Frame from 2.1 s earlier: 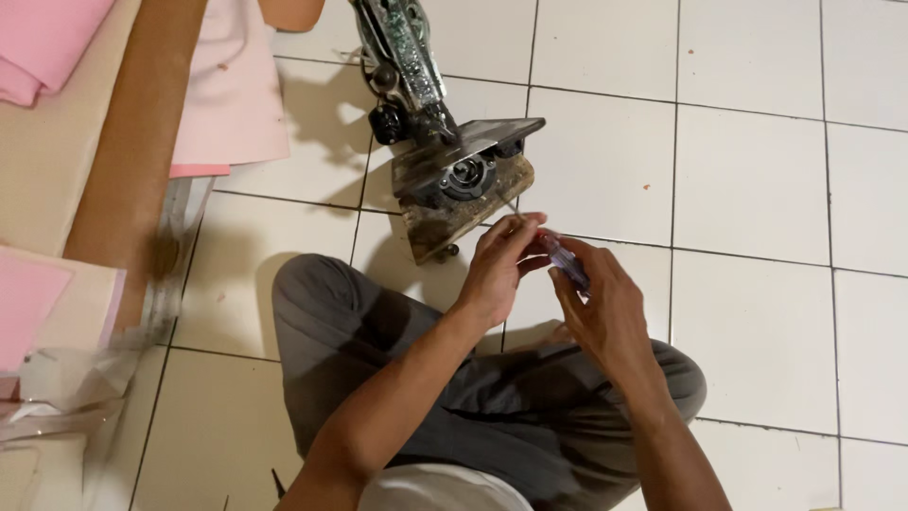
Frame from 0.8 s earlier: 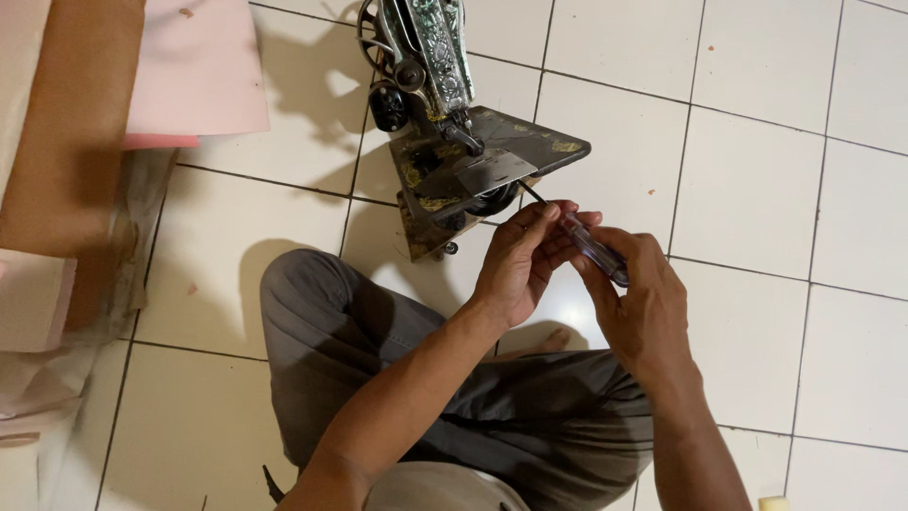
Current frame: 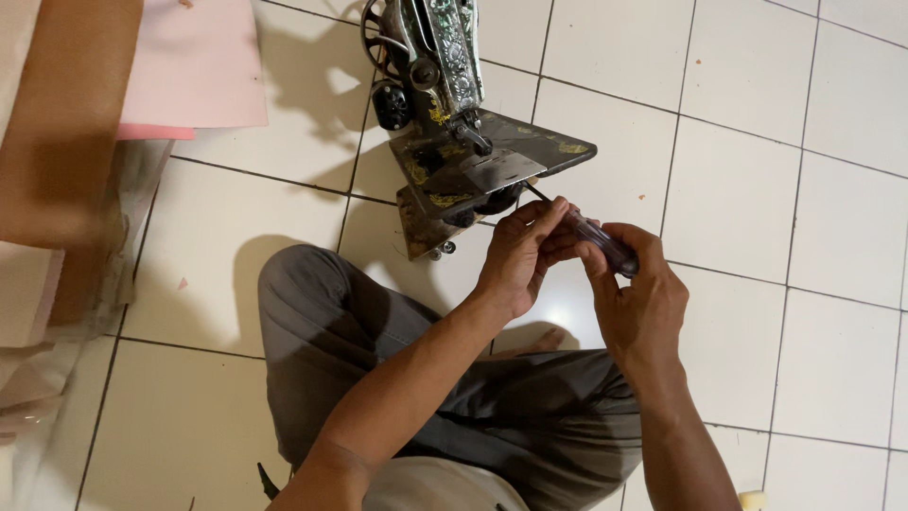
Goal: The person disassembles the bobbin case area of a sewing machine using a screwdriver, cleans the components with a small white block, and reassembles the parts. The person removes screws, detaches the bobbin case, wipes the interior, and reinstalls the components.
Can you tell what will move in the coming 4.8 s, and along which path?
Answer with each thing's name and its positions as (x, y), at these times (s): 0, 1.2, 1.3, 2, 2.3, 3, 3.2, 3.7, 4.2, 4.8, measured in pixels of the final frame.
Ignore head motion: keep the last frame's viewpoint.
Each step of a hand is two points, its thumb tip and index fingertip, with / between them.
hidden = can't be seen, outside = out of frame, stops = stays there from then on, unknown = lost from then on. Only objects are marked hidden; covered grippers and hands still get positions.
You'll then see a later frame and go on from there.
screwdriver with translucent purple handle and red collar: (579, 226) (568, 217) (568, 221) (560, 243) (531, 255) (515, 254) (515, 255) (512, 253) (504, 240) (499, 246)
left hand: (559, 202)/(568, 213) (550, 202)/(571, 216) (547, 202)/(569, 212) (543, 221)/(563, 228) (517, 244)/(534, 242) (512, 244)/(509, 248) (510, 244)/(506, 248) (507, 241)/(502, 247) (489, 233)/(507, 239) (483, 237)/(503, 244)
right hand: (581, 247)/(614, 231) (574, 249)/(581, 220) (563, 261)/(591, 218) (568, 271)/(577, 243) (539, 288)/(559, 255) (518, 286)/(545, 261) (518, 285)/(544, 261) (514, 285)/(540, 262) (510, 283)/(523, 250) (499, 290)/(509, 257)

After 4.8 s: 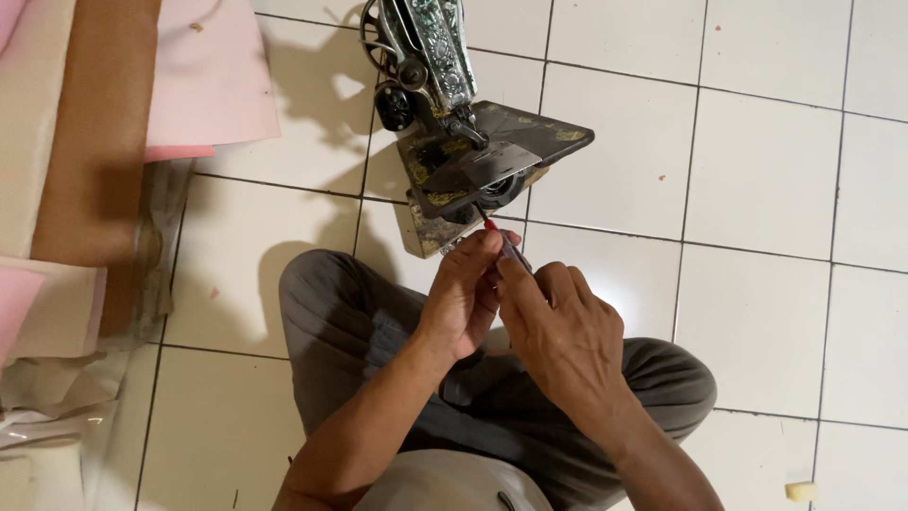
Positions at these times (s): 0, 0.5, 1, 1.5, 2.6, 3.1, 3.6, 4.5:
screwdriver with translucent purple handle and red collar: (504, 244) (505, 243) (498, 243) (512, 243) (504, 237) (527, 255) (516, 250) (518, 247)
left hand: (487, 236)/(509, 242) (476, 240)/(506, 241) (490, 235)/(510, 250) (497, 237)/(528, 239) (490, 233)/(515, 236) (511, 243)/(521, 240) (508, 240)/(512, 241) (504, 233)/(509, 231)
right hand: (506, 290)/(513, 256) (504, 275)/(525, 247) (527, 292)/(510, 263) (521, 294)/(529, 238) (511, 281)/(514, 247) (528, 284)/(537, 246) (521, 278)/(537, 243) (517, 266)/(535, 235)

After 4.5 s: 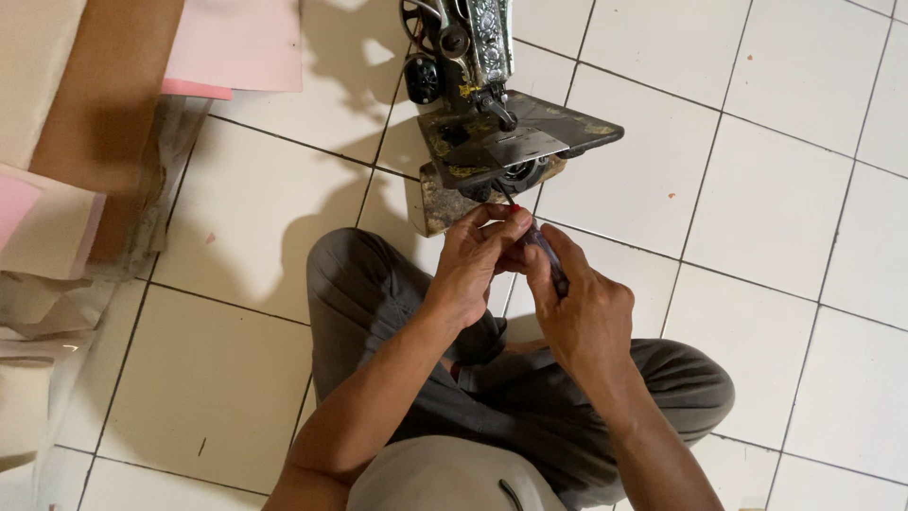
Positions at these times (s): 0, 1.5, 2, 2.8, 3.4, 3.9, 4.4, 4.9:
screwdriver with translucent purple handle and red collar: (531, 233) (529, 220) (522, 230) (476, 285) stops
left hand: (519, 217)/(522, 218) (507, 212)/(525, 227) (508, 205)/(526, 223) (480, 270)/(482, 277) stops
right hand: (528, 250)/(549, 223) (528, 248)/(545, 214) (514, 273)/(530, 231) (492, 177)/(509, 178) (495, 187)/(506, 155) (491, 177)/(509, 149) (497, 181)/(507, 153) (490, 188)/(503, 152)

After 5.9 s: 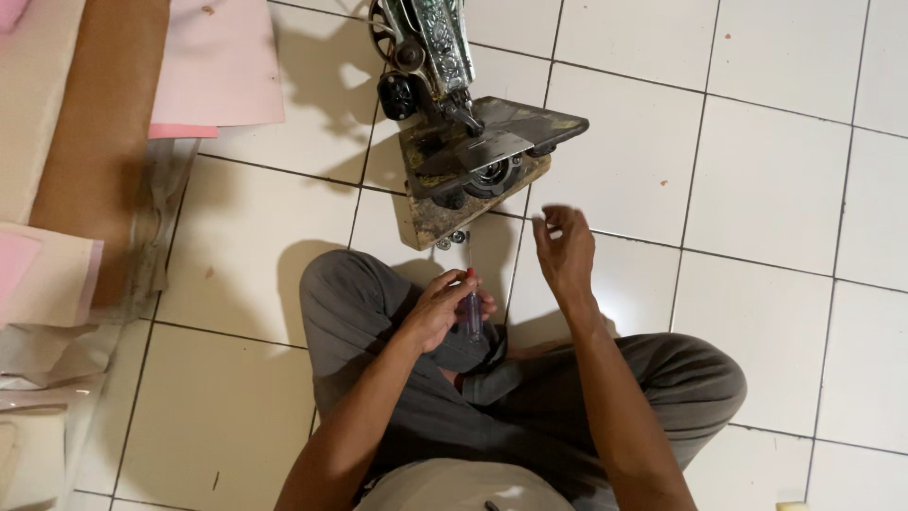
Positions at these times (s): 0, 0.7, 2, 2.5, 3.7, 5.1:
screwdriver with translucent purple handle and red collar: (472, 291) (563, 246) (573, 204) (572, 202) (572, 205) (517, 287)
small dark screw: (539, 217) hidden hidden hidden hidden (575, 249)
left hand: (471, 278)/(479, 282) (554, 233)/(565, 236) (556, 184)/(576, 195) (555, 183)/(577, 191) (548, 181)/(573, 186) (525, 262)/(517, 270)
right hand: (536, 220)/(547, 212) (568, 294)/(600, 262) (572, 227)/(590, 197) (574, 226)/(589, 193) (577, 236)/(587, 205) (521, 166)/(527, 171)

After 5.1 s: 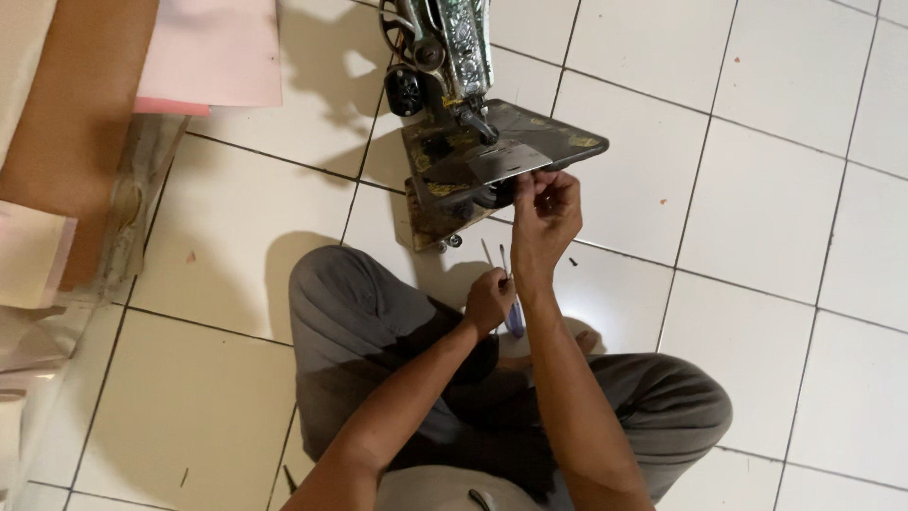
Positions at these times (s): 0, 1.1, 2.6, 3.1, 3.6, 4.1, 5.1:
left hand: (521, 271)/(512, 279) (504, 253)/(509, 247) (415, 241)/(390, 203) (426, 237)/(391, 197) (440, 230)/(428, 205) (512, 185)/(523, 150) (499, 157)/(490, 145)
right hand: (528, 176)/(534, 182) (537, 163)/(540, 164) (527, 178)/(536, 164) (519, 166)/(526, 174) (547, 178)/(543, 157) (555, 255)/(556, 232) (542, 254)/(543, 234)

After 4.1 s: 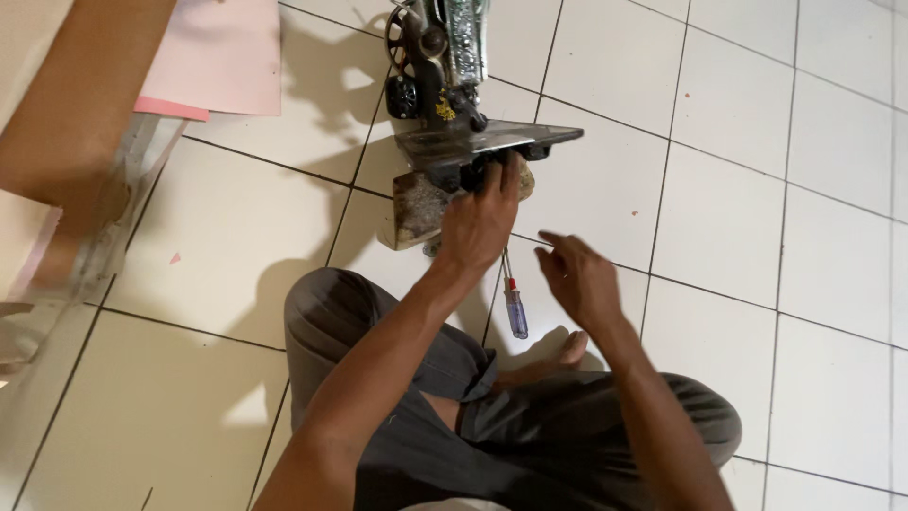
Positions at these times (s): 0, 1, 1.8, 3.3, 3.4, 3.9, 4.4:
left hand: (500, 188)/(510, 155) (489, 159)/(480, 151) (485, 162)/(475, 161) (530, 255)/(521, 253) (529, 264)/(520, 248) (466, 191)/(458, 201) (470, 187)/(474, 193)
right hand: (541, 252)/(541, 232) (529, 249)/(529, 233) (529, 250)/(530, 236) (546, 241)/(515, 246) (539, 238)/(516, 246) (528, 248)/(538, 243) (519, 250)/(523, 240)

